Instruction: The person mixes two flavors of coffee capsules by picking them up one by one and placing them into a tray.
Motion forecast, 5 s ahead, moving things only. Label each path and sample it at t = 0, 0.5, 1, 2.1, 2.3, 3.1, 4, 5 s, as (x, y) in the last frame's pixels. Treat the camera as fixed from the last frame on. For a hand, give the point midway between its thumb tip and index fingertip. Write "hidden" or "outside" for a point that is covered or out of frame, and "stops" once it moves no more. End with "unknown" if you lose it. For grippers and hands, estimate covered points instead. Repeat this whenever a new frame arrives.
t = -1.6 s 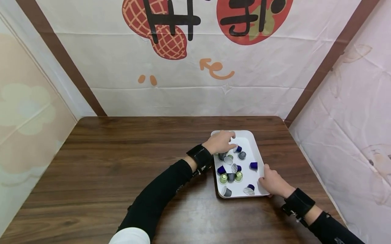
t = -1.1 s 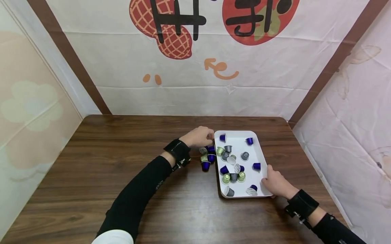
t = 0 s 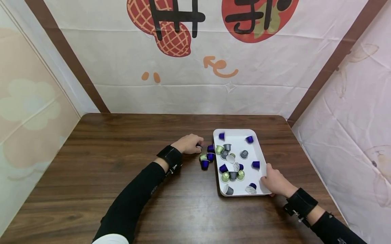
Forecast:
blue coffee capsule: (199, 146) (200, 144) (213, 140) (233, 145) (233, 147) (241, 147) stops
blue coffee capsule: (211, 148) (211, 148) (211, 148) (211, 148) (211, 148) (211, 148) (210, 145) (204, 138)
left hand: (193, 149) (196, 147) (209, 143) (225, 146) (226, 146) (204, 145) (204, 147) (198, 139)

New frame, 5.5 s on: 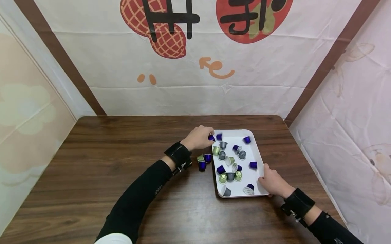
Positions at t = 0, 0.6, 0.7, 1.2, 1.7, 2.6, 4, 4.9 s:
blue coffee capsule: (211, 138) (227, 141) (226, 142) (228, 144) (232, 151) stops
green coffee capsule: (200, 159) hidden hidden hidden hidden (201, 158) (199, 149) (222, 148)
left hand: (206, 138) (221, 141) (220, 142) (221, 145) (220, 144) (192, 158) (192, 152) (216, 150)

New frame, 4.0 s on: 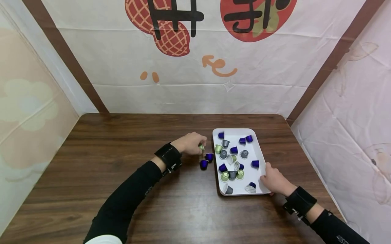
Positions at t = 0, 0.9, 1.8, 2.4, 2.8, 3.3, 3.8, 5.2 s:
green coffee capsule: (201, 147) (224, 147) (242, 154) (248, 160) stops
blue coffee capsule: (209, 157) (209, 157) (209, 157) (209, 157) (209, 157) (211, 155) (211, 153) (220, 138)
left hand: (194, 150) (218, 149) (234, 157) (223, 152) (202, 152) (204, 155) (204, 156) (214, 140)

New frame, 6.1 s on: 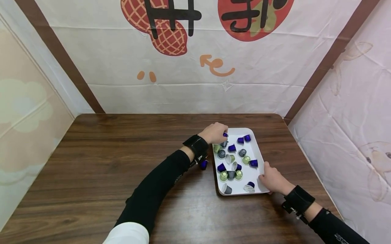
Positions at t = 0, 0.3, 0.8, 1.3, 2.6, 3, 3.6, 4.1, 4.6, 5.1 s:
blue coffee capsule: (225, 135) (229, 137) (233, 136) stops
blue coffee capsule: (203, 165) (203, 165) (203, 165) (203, 165) (204, 165) (202, 160) (204, 151) (213, 143) (219, 139) (226, 144)
left hand: (218, 137) (222, 139) (227, 137) (213, 143) (199, 167) (198, 161) (199, 152) (209, 144) (215, 141) (220, 145)

